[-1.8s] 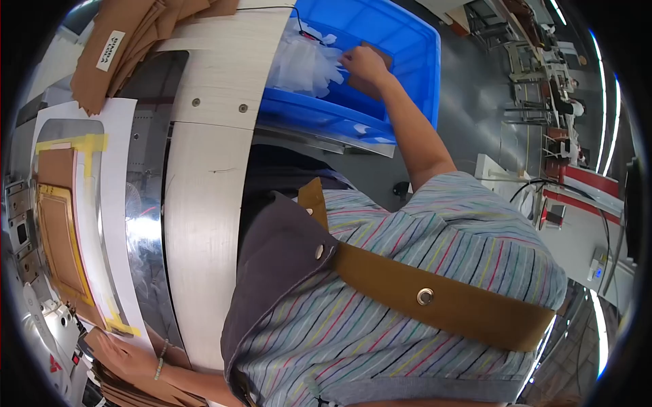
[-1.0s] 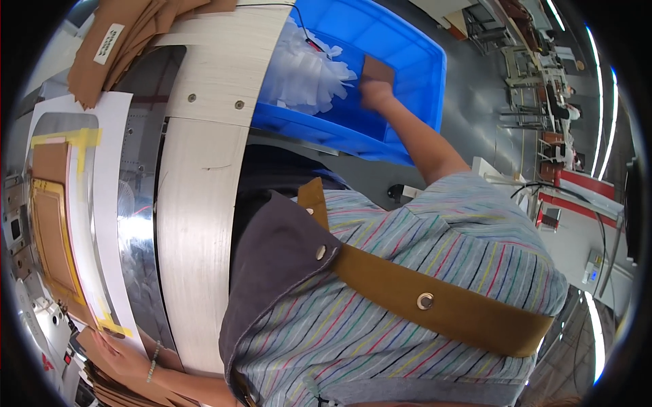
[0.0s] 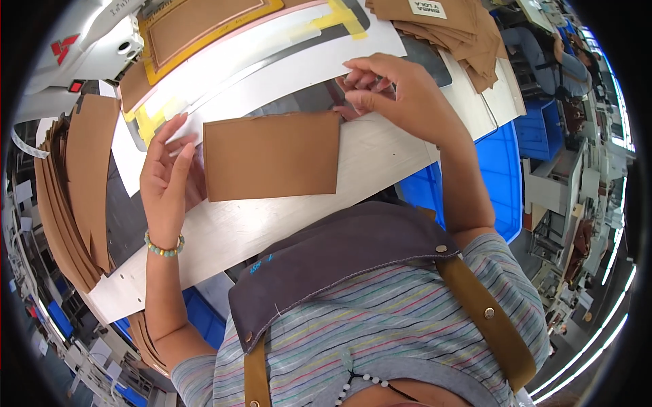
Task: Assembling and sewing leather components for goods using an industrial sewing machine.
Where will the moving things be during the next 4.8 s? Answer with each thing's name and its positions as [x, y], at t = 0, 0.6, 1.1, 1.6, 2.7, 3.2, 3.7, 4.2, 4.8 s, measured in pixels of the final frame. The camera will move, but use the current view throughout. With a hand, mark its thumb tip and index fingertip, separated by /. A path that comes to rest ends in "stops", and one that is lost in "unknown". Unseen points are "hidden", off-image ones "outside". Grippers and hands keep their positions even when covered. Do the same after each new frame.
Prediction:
brown rectangular pocket piece with white brand label: [271, 156] [285, 152] [264, 147] [264, 151] [265, 154] [270, 147] stops
left hand: [189, 144]/[183, 115] [250, 133]/[246, 112] [223, 126]/[226, 109] [220, 136]/[231, 114] [204, 153]/[224, 127] [254, 135]/[258, 93] [259, 132]/[268, 91] unknown
right hand: [356, 98]/[349, 68] [321, 111]/[321, 97] [276, 99]/[258, 90] [280, 97]/[251, 105] [284, 110]/[257, 115] [308, 92]/[287, 76] [303, 95]/[292, 81] [299, 91]/[295, 81] [297, 77]/[298, 76]

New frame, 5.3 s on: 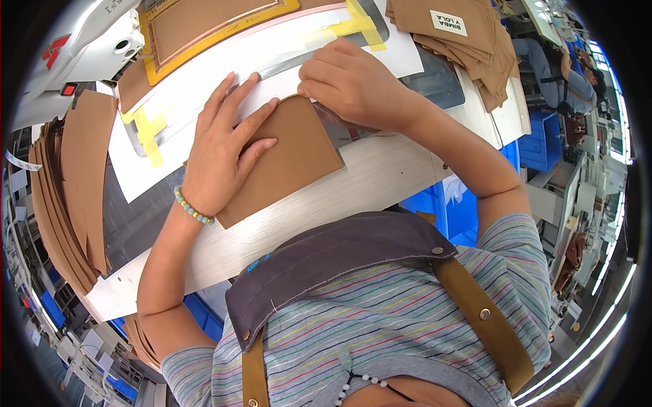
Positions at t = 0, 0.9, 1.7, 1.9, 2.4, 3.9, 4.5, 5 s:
brown rectangular pocket piece with white brand label: [280, 158] [283, 159] [285, 159] [286, 160] [277, 160] [265, 155] stops
left hand: [265, 141]/[275, 102] [264, 138]/[277, 99] [271, 143]/[288, 95] [272, 147]/[288, 96] [255, 140]/[264, 94] [264, 107]/[264, 103] [263, 106]/[263, 104] [259, 103]/[261, 101]
right hand: [314, 97]/[311, 93] [330, 113]/[326, 108] [329, 114]/[317, 100] [329, 114]/[318, 99] [349, 87]/[333, 69] [293, 96]/[279, 89] [292, 95]/[288, 91] [280, 87]/[262, 83]

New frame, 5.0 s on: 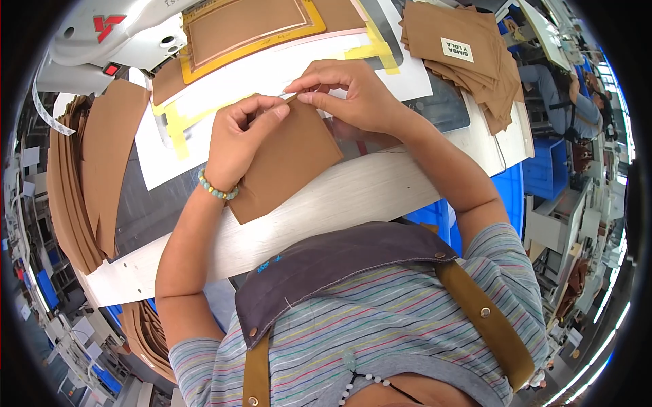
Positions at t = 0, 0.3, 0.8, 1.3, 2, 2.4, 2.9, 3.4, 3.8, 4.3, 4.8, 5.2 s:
brown rectangular pocket piece with white brand label: [284, 158] [281, 159] [289, 166] [301, 171] [305, 164] [305, 171] [308, 159] [315, 126] [315, 102] [308, 113] [306, 135] [296, 121]
left hand: [284, 113]/[286, 111] [277, 98]/[286, 113] [282, 104]/[291, 121] [286, 114]/[288, 124] [285, 119]/[288, 117] [287, 118]/[291, 120] [288, 125]/[291, 116] [280, 124]/[281, 114] [260, 107]/[261, 99] [241, 105]/[247, 103] [251, 116]/[257, 109] [231, 103]/[235, 99]
right hand: [305, 100]/[289, 95] [303, 101]/[288, 95] [301, 104]/[290, 95] [299, 106]/[286, 96] [301, 96]/[291, 93] [295, 108]/[295, 109] [301, 87]/[301, 99] [325, 61]/[324, 70] [350, 36]/[345, 44] [347, 56]/[345, 59] [281, 109]/[291, 107] [305, 89]/[319, 90]

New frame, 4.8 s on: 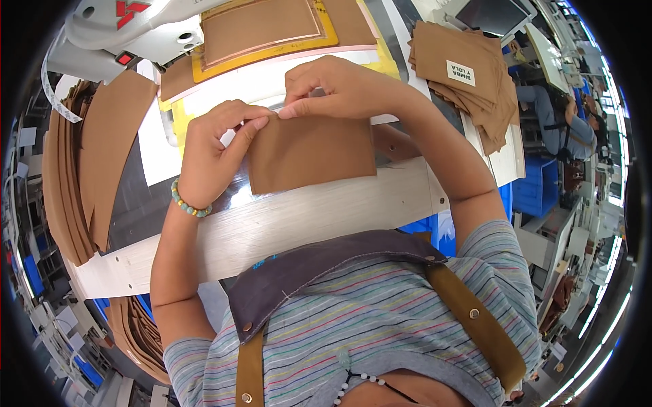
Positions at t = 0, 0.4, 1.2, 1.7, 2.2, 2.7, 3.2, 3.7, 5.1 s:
brown rectangular pocket piece with white brand label: [311, 146] [303, 132] [310, 119] [312, 139] [314, 143] [315, 161] [303, 155] [371, 105] [276, 18]
left hand: [260, 122]/[266, 116] [240, 107]/[244, 103] [244, 109]/[246, 77] [258, 115]/[260, 109] [263, 116]/[262, 114] [267, 125]/[267, 122] [245, 108]/[249, 108] [227, 90]/[244, 79] [159, 90]/[167, 79]
right hand: [289, 119]/[297, 117] [314, 101]/[326, 102] [342, 79]/[351, 89] [296, 99]/[288, 99] [278, 110]/[279, 111] [285, 116]/[287, 115] [300, 115]/[269, 110] [329, 55]/[312, 58] [274, 5]/[268, 8]

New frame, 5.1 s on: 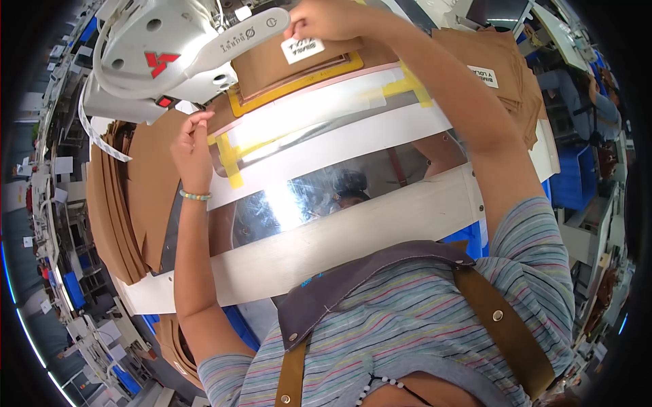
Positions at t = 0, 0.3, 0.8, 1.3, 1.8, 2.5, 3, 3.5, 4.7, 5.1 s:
brown rectangular pocket piece with white brand label: [301, 49] [286, 58] [283, 65] [287, 64] [283, 62] [280, 62] [288, 59] [283, 56] [295, 84] [303, 103]
left hand: [202, 124]/[208, 114] [218, 115]/[217, 97] [231, 94]/[241, 72] [228, 92]/[236, 72] [211, 98]/[211, 84] [215, 91]/[217, 78] [230, 84]/[235, 66] [226, 80]/[232, 64] [208, 110]/[204, 102] [214, 144]/[219, 133]
right hand: [295, 37]/[290, 40] [289, 47]/[277, 52] [284, 51]/[279, 55] [264, 67]/[253, 75] [261, 91]/[243, 101] [260, 90]/[244, 96] [263, 90]/[247, 96] [260, 87]/[246, 92] [274, 90]/[252, 95] [280, 103]/[256, 104]

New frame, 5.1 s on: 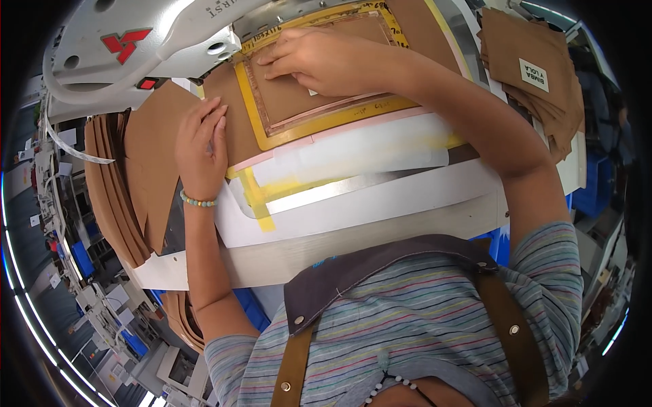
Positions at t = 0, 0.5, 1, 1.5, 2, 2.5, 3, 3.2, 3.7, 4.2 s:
brown rectangular pocket piece with white brand label: [326, 73] [326, 76] [322, 75] [321, 74] [321, 68] [327, 70] [321, 71] [326, 69] [319, 71] [291, 78]
left hand: [217, 120]/[222, 107] [252, 145]/[253, 127] [253, 152]/[256, 130] [249, 147]/[251, 129] [269, 125]/[266, 89] [286, 103]/[270, 70] [284, 105]/[267, 71] [287, 103]/[270, 71] [285, 103]/[269, 74] [321, 107]/[315, 74]
right hand: [298, 72]/[268, 72] [294, 105]/[270, 79] [295, 110]/[271, 78] [288, 99]/[269, 73] [292, 92]/[278, 67] [385, 60]/[377, 38] [378, 57]/[375, 42] [388, 53]/[373, 33] [383, 54]/[369, 35] [364, 52]/[346, 40]

